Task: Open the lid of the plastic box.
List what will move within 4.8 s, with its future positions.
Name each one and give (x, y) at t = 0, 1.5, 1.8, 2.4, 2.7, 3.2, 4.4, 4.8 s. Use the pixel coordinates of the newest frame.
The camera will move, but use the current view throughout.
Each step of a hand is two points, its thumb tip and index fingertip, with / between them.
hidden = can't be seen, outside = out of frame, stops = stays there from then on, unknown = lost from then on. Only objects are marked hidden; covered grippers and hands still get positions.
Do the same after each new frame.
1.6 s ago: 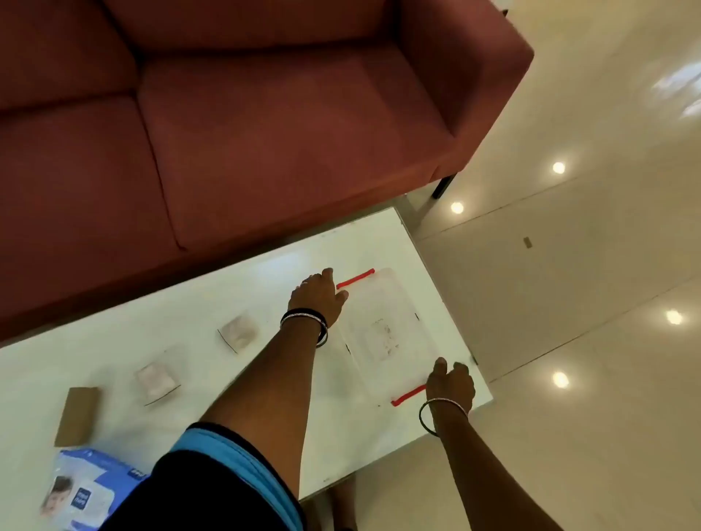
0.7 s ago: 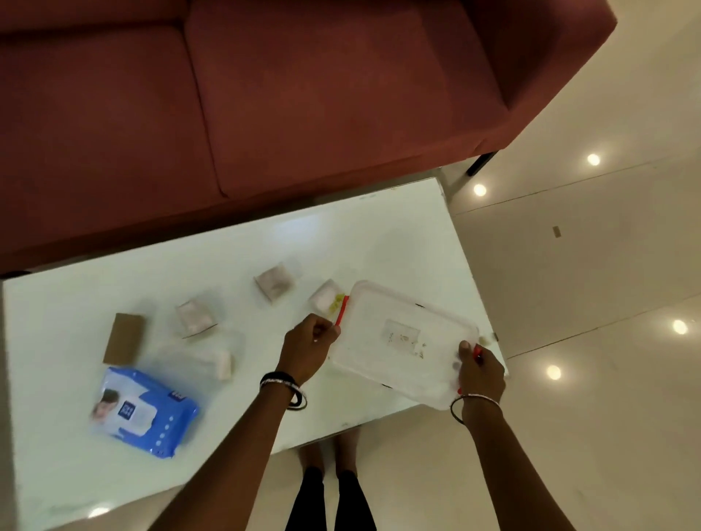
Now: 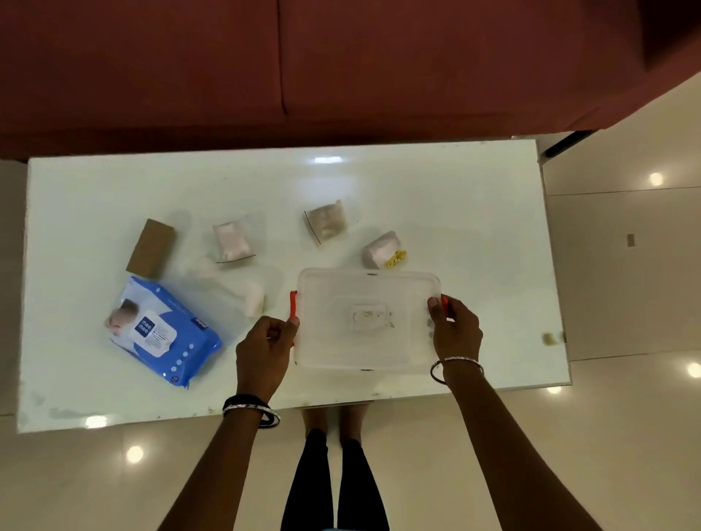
clear plastic lid: (369, 320) (367, 319) (367, 318) (368, 318) (366, 317) (368, 319) (462, 339) (514, 300)
left hand: (292, 317)/(289, 333) (336, 349)/(307, 302) (338, 351)/(309, 301) (341, 349)/(304, 298) (283, 325)/(291, 313) (298, 331)/(309, 330) (294, 336)/(301, 330) (290, 340)/(305, 329)
right hand: (433, 298)/(433, 300) (368, 315)/(368, 293) (437, 315)/(439, 312) (439, 313)/(445, 309) (378, 310)/(399, 286) (291, 341)/(292, 297) (439, 370)/(476, 310) (501, 349)/(551, 345)

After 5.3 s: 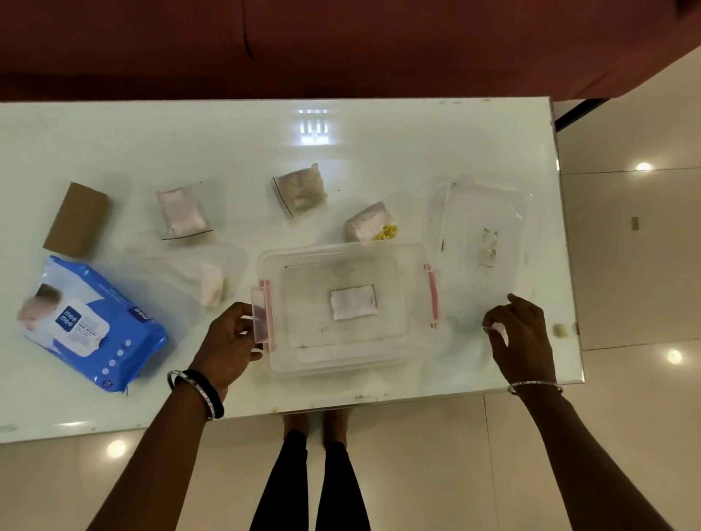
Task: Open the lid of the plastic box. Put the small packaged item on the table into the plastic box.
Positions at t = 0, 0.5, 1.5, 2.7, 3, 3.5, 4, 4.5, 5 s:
white wrapped roll with yellow label: (370, 223) (370, 223) (406, 169) (296, 282) stops
small beige zip packet: (300, 189) (300, 189) (305, 183) (290, 309) (351, 286) (331, 280) stops
small pinkish-white zip packet: (183, 211) (183, 211) (183, 211) (183, 211) (183, 211) (183, 211) (183, 211) (178, 206) (185, 187)
small brown cardboard package: (76, 220) (76, 220) (76, 220) (76, 220) (76, 220) (76, 220) (76, 220) (78, 210) (67, 201)
left hand: (259, 335)/(271, 319) (240, 305)/(253, 297) (310, 193)/(295, 176) (313, 315)/(293, 300) (293, 319)/(283, 291) (260, 313)/(252, 292) (119, 245)/(120, 237) (94, 218)/(59, 202) (89, 207)/(53, 196)
right hand: (494, 335)/(486, 328) (464, 215)/(454, 234) (385, 164)/(444, 151) (287, 316)/(295, 308) (345, 287)/(366, 285) (338, 275)/(358, 273) (184, 204)/(175, 196) (161, 215)/(194, 184) (156, 201)/(198, 183)

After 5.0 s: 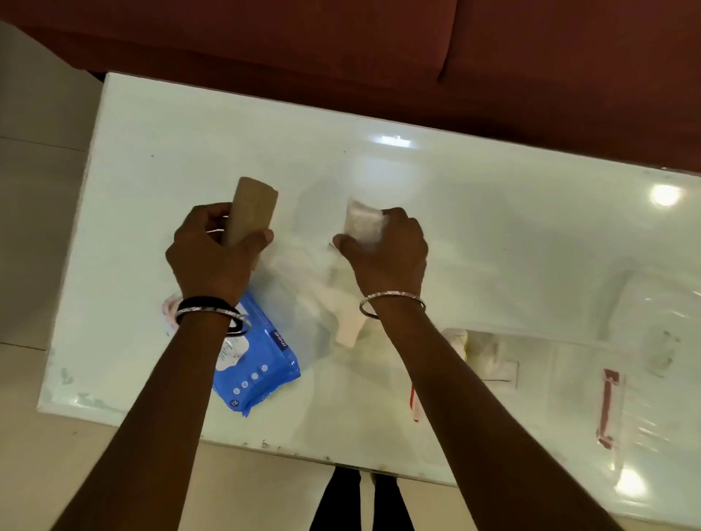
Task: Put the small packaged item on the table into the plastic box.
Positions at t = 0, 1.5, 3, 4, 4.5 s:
small pinkish-white zip packet: (365, 224) (542, 366) stops
small brown cardboard package: (250, 217) (493, 415) (449, 401) stops
white gauze bandage roll: (349, 325) (349, 325) (349, 321) (401, 362) (419, 392)
left hand: (270, 228)/(237, 209) (530, 462)/(517, 410) (369, 339)/(334, 328) (392, 390)/(389, 383) (424, 406)/(409, 357)
right hand: (336, 235)/(376, 222) (545, 432)/(526, 400) (394, 342)/(395, 350) (388, 368)/(397, 351) (405, 399)/(434, 371)

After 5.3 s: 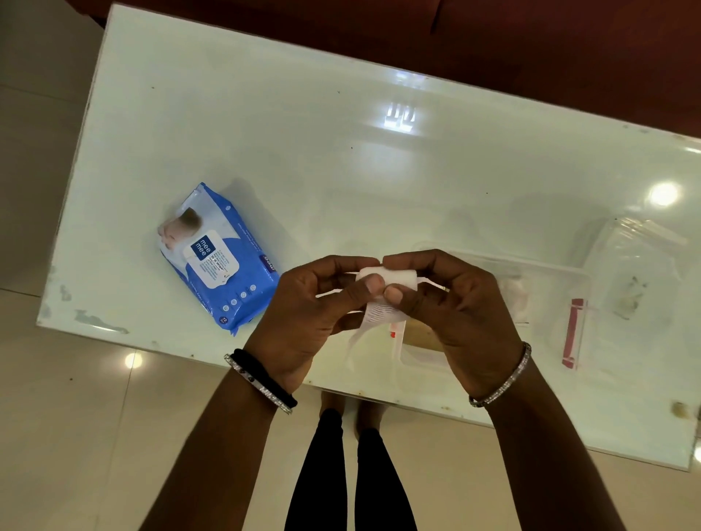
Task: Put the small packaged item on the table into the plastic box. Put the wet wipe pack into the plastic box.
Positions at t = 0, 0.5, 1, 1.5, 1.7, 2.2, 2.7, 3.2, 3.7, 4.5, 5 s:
white gauze bandage roll: (388, 281) (394, 284) (401, 293) (410, 301) (410, 305) (488, 316) (492, 347) stops
blue wet wipe pack: (218, 258) (218, 258) (218, 258) (218, 258) (218, 258) (218, 258) (218, 258) (218, 258) (218, 258) (223, 260) (245, 258)
left hand: (377, 280)/(378, 260) (373, 281)/(380, 265) (385, 284)/(389, 266) (393, 293)/(391, 263) (403, 301)/(402, 279) (431, 327)/(442, 300) (413, 318)/(408, 293) (414, 319)/(397, 304) (293, 292)/(296, 288) (192, 209)/(177, 216) (188, 235)/(195, 251)
right hand: (393, 292)/(391, 264) (409, 295)/(402, 269) (409, 307)/(407, 274) (417, 311)/(411, 283) (429, 306)/(413, 284) (492, 337)/(496, 308) (511, 346)/(505, 339) (498, 347)/(512, 333) (371, 269)/(366, 265) (242, 289)/(264, 297) (281, 260)/(301, 251)

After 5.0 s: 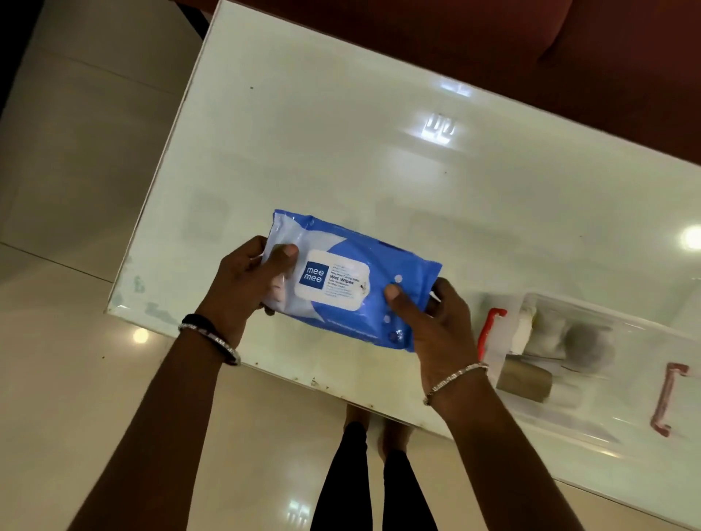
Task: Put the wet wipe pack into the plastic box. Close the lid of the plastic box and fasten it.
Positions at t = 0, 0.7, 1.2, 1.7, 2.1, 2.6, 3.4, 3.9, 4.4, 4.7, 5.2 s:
clear plastic lid: outside outside outside outside outside outside outside outside outside (683, 386) (603, 379)
blue wet wipe pack: (348, 280) (603, 374) (572, 365) (558, 359) (547, 353) stops
left hand: (293, 249)/(290, 263) (555, 350)/(550, 340) (532, 332)/(524, 326) (547, 372)/(535, 312) (549, 387)/(544, 320) (600, 367)/(581, 319) outside outside outside/(683, 268) (617, 344)/(591, 306) (518, 348)/(505, 313)
right hand: (388, 289)/(399, 278) (699, 388)/(681, 382) (649, 373)/(634, 386) (632, 388)/(652, 369) (548, 391)/(596, 340) (658, 382)/(646, 353) outside outside outside outside outside

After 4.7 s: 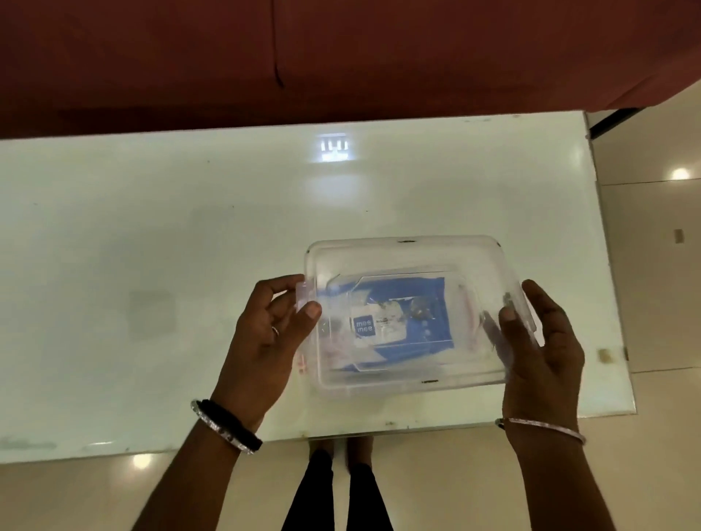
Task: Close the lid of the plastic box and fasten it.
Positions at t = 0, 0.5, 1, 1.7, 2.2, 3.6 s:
clear plastic box with red handles: (389, 334) (389, 334) (389, 334) (385, 332) (386, 331) (300, 269)
clear plastic lid: (414, 313) (386, 331) (386, 330) (384, 330) (385, 330) (294, 266)
blue wet wipe pack: (383, 323) (383, 323) (383, 323) (383, 323) (383, 323) (303, 267)
left hand: (316, 307)/(307, 281) (297, 338)/(285, 310) (298, 338)/(283, 321) (293, 334)/(287, 342) (296, 338)/(281, 326) (196, 263)/(189, 254)
right hand: (510, 312)/(526, 285) (470, 328)/(482, 303) (459, 325)/(479, 297) (453, 323)/(451, 316) (449, 328)/(458, 316) (372, 264)/(394, 250)

